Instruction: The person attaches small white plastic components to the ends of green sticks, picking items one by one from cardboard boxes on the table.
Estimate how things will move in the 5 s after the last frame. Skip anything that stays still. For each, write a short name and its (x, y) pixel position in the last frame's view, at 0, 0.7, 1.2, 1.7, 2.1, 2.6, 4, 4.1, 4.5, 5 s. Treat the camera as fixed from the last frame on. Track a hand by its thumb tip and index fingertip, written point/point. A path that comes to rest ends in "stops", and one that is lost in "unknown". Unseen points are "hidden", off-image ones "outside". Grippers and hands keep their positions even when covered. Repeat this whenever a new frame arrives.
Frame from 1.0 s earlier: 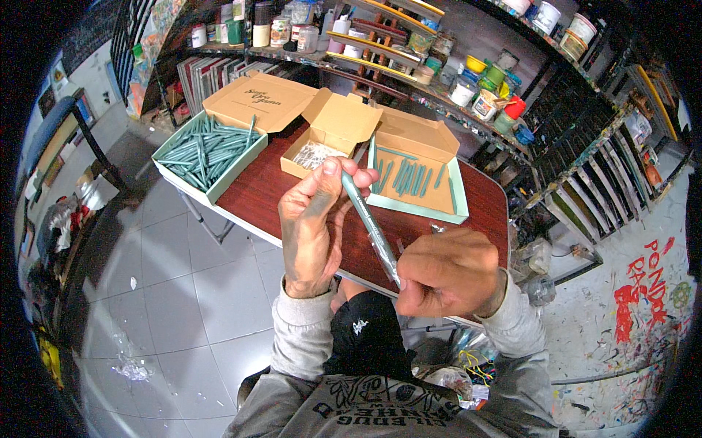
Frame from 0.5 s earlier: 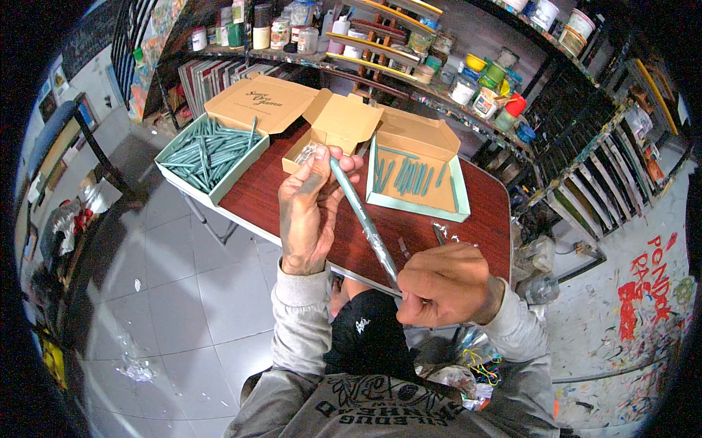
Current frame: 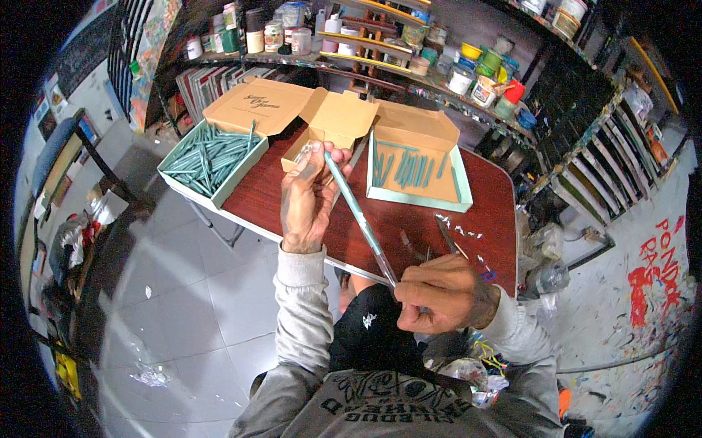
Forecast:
green pen: (353, 204) (397, 324) (415, 348) (421, 316) (429, 222) (427, 201) (405, 221) stops
wooden toothpick: (461, 251) (461, 251) (461, 251) (461, 251) (461, 251) (458, 249) (416, 217) (414, 219) stops
left hand: (311, 148)/(328, 147) (392, 280)/(398, 290) (416, 323)/(419, 330) (415, 316)/(419, 320) (422, 217)/(427, 222) (420, 197)/(427, 204) (399, 219)/(404, 221) stops
right hand: (406, 297)/(404, 297) (505, 369)/(509, 370) (472, 390)/(476, 393) (491, 364)/(501, 354) (479, 274)/(482, 275) (466, 264)/(466, 257) (422, 224)/(421, 216) (419, 226)/(419, 218) (419, 231)/(418, 221) (418, 231)/(417, 221)

